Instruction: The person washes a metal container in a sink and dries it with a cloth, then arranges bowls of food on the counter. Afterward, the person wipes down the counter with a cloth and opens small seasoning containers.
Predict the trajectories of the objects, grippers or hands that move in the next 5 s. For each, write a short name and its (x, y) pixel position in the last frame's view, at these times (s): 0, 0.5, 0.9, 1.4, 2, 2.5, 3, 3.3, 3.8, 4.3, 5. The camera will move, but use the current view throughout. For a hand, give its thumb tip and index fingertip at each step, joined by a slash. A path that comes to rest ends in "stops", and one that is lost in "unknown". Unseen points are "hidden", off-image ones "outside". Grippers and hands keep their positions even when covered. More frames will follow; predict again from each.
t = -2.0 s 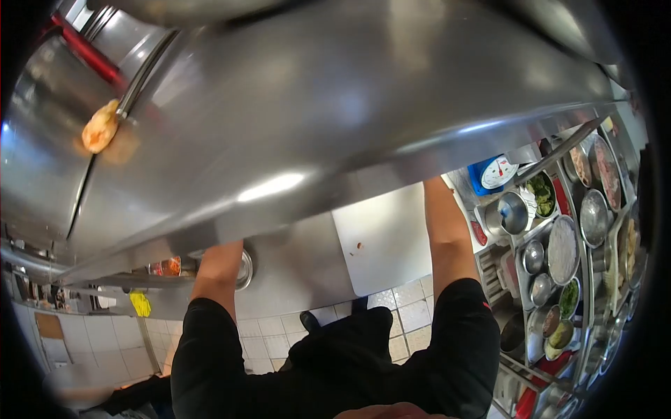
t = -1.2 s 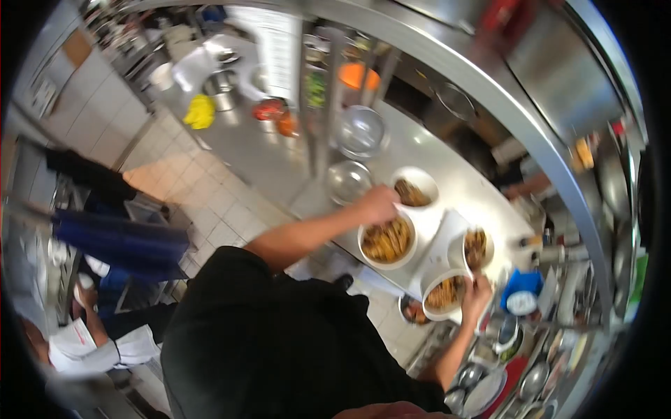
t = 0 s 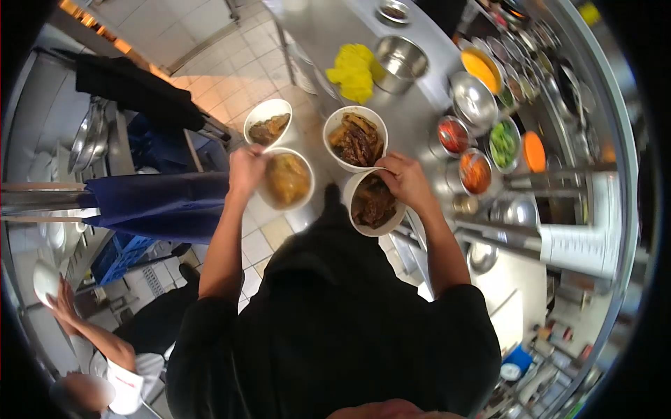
white paper bowl with a small portion of braised food: (268, 124) (206, 67) (201, 28) outside outside outside outside outside outside outside hidden
white paper bowl of golden braised food: (285, 179) (223, 106) (212, 54) (194, 5) outside outside outside outside outside outside hidden
white paper bowl of glazed eggplant strips: (355, 138) (251, 17) outside outside outside outside outside outside outside outside hidden
white paper bowl of dark braised food: (374, 202) (276, 63) (227, 11) outside outside outside outside outside outside outside hidden
left hand: (266, 152)/(262, 152) (207, 88)/(205, 89) (200, 42)/(198, 44) outside outside outside outside outside outside outside outside
right hand: (377, 169)/(376, 163) (278, 49)/(280, 46) (239, 3)/(240, 2) outside outside outside outside outside outside outside outside

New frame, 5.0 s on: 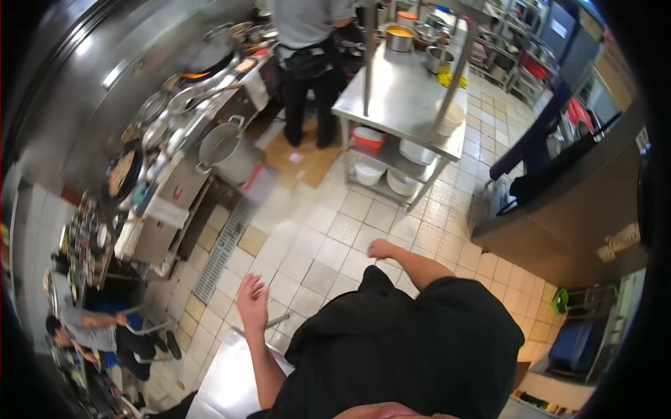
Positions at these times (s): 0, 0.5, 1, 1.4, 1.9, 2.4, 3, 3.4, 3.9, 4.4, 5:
empty steel pot: (438, 59) (438, 59) (438, 59) (438, 59) (438, 60) (446, 78) (456, 95) (455, 89) (467, 90) (463, 88) (396, 73)
yellow cloth: (451, 79) (451, 79) (451, 79) (451, 79) (455, 80) (423, 66) (442, 67) (453, 99) (419, 67) (385, 104) (454, 74)
left hand: (265, 290)/(258, 279) (435, 208)/(434, 198) (476, 134)/(475, 130) (474, 74)/(467, 76) (437, 65)/(435, 65) (455, 92)/(446, 87) (465, 109)/(456, 105) (461, 101)/(453, 97) (479, 102)/(468, 101) (479, 102)/(468, 102) (404, 85)/(396, 83)
right hand: (369, 259)/(369, 254) (479, 227)/(476, 228) (485, 143)/(483, 146) (475, 95)/(475, 97) (455, 84)/(455, 75) (417, 68)/(416, 61) (440, 69)/(436, 64) (463, 106)/(455, 100) (416, 67)/(411, 60) (399, 111)/(388, 110) (457, 76)/(451, 72)

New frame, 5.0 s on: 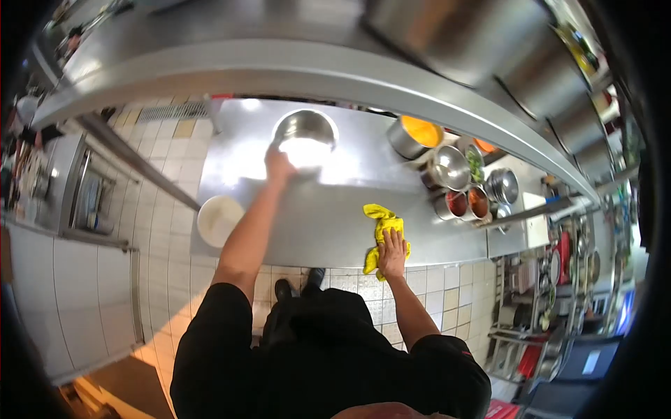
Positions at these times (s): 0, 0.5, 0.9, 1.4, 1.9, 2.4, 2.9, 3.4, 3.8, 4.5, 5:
yellow cloth: (385, 239) (399, 237) (424, 237) (439, 241) stops
small glass seasoning shaker: hidden hidden hidden (490, 221) (490, 220) (527, 237) (503, 259) (384, 280) (366, 276) (423, 275) (412, 263)
small shaker cap: hidden hidden hidden hidden (488, 216) (531, 233) (508, 246) (383, 269) (366, 267) (415, 267) (408, 256)
large jar of brown seasoning: hidden hidden (579, 87) (579, 87) (579, 87) (579, 87) (579, 87) (579, 87) (579, 87) (575, 81) (597, 87)
red jar lid: hidden hidden (586, 80) (586, 80) (586, 80) (586, 80) (586, 80) (586, 80) (586, 80) (577, 66) (603, 75)
left hand: (282, 156)/(283, 144) (285, 134)/(284, 139) (313, 170)/(296, 172) (358, 272)/(356, 265) (361, 287)/(359, 281) (395, 275)/(393, 269) (488, 274)/(490, 247) (389, 287)/(380, 269) (371, 283)/(360, 268) (426, 277)/(414, 270) (417, 265)/(405, 256)
right hand: (378, 244)/(384, 231) (398, 242)/(400, 228) (423, 243)/(424, 229) (443, 245)/(443, 233) (483, 219)/(491, 216) (524, 240)/(523, 231) (498, 261)/(498, 245) (428, 288)/(426, 265) (591, 248)/(592, 237) (572, 74)/(567, 66) (598, 76)/(597, 67)

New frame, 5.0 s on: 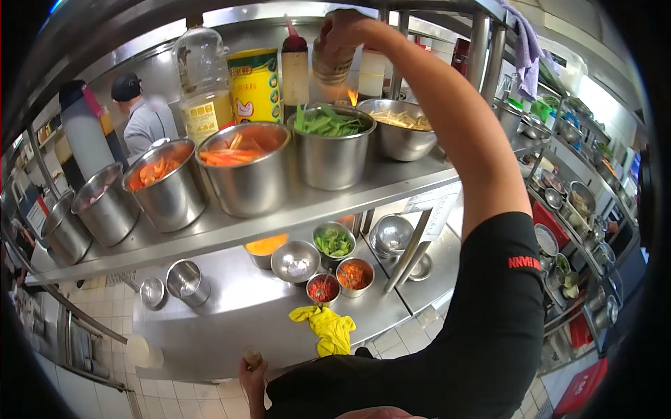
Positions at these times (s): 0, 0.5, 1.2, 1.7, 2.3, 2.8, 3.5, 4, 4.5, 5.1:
small glass seasoning shaker: (253, 361) (289, 354) (340, 339) (352, 336) (320, 348) (286, 350) (279, 344) stops
small shaker cap: (253, 356) (290, 349) (343, 335) (359, 330) (324, 343) (304, 334) hidden hidden hidden hidden
large jar of brown seasoning: (332, 63) (357, 193) (372, 308) (373, 307) (373, 307) (373, 307) (374, 307) (368, 319) (316, 333) (293, 341)
red jar lid: (333, 40) (361, 174) (377, 302) (378, 300) (378, 300) (378, 300) (379, 299) (368, 313) (306, 331) (282, 339)

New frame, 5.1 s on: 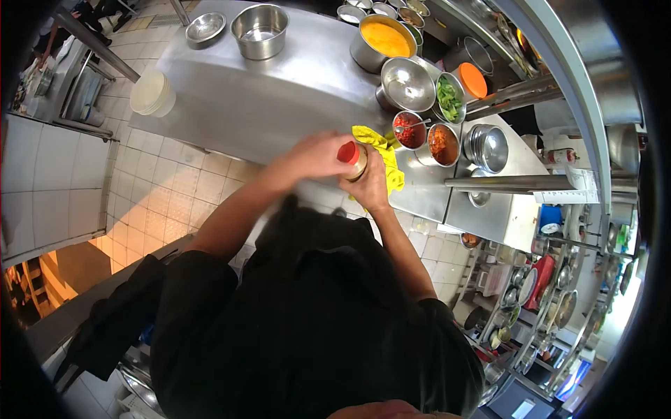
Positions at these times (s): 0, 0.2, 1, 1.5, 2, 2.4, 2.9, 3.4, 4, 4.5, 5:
small glass seasoning shaker: (326, 152) (326, 152) (326, 152) (329, 151) (335, 155) (338, 156) (343, 158) stops
large jar of brown seasoning: (354, 162) (350, 158) (354, 164) (353, 157) (350, 155) (348, 156) (348, 158) (345, 156) stops
red jar lid: (348, 153) (342, 146) (296, 140) stops
left hand: (356, 166)/(349, 142) (357, 147)/(332, 145) (301, 150)/(295, 135) (333, 165)/(320, 136) (335, 161)/(333, 145) (340, 162)/(335, 146) (347, 166)/(340, 150) stops
right hand: (342, 175)/(363, 143) (342, 171)/(361, 139) (344, 177)/(366, 145) (350, 170)/(362, 139) (354, 170)/(349, 136) (356, 167)/(346, 136) (357, 165)/(345, 138) (354, 161)/(343, 137) (352, 158)/(339, 136) (351, 155)/(339, 136) unknown

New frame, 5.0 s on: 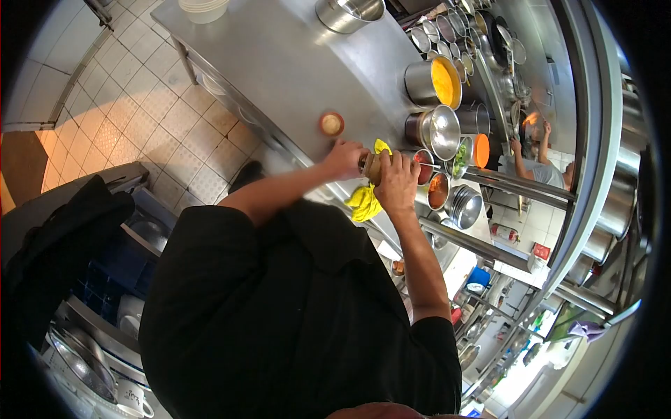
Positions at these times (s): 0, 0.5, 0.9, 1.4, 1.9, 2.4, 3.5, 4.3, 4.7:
small glass seasoning shaker: (363, 161) (362, 162) (362, 163) (362, 162) (362, 163) (363, 164) hidden (412, 181) (408, 174)
large jar of brown seasoning: (377, 167) (376, 167) (377, 167) (376, 167) (375, 166) (376, 167) (397, 182) (426, 214) (422, 223)
left hand: (366, 173)/(367, 159) (365, 172)/(366, 159) (366, 173)/(366, 160) (367, 173)/(365, 159) (367, 172)/(366, 159) (366, 174)/(366, 159) (381, 176)/(386, 164) (410, 196)/(418, 189) (407, 191)/(416, 184)

